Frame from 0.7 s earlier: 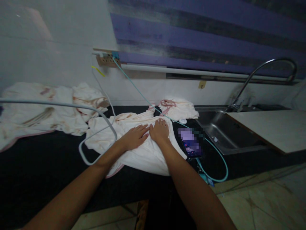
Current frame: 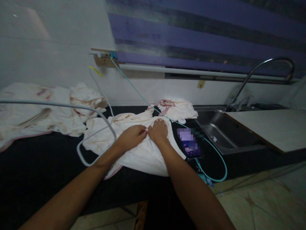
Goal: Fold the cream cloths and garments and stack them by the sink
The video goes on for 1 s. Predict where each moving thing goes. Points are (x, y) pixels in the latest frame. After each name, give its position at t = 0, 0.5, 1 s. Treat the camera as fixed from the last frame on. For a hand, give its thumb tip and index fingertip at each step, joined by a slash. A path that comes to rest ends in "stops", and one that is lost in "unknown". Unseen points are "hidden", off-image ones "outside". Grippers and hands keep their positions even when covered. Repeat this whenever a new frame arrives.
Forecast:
left hand: (147, 133)/(147, 134) (142, 134)/(138, 140) (136, 162)/(127, 167)

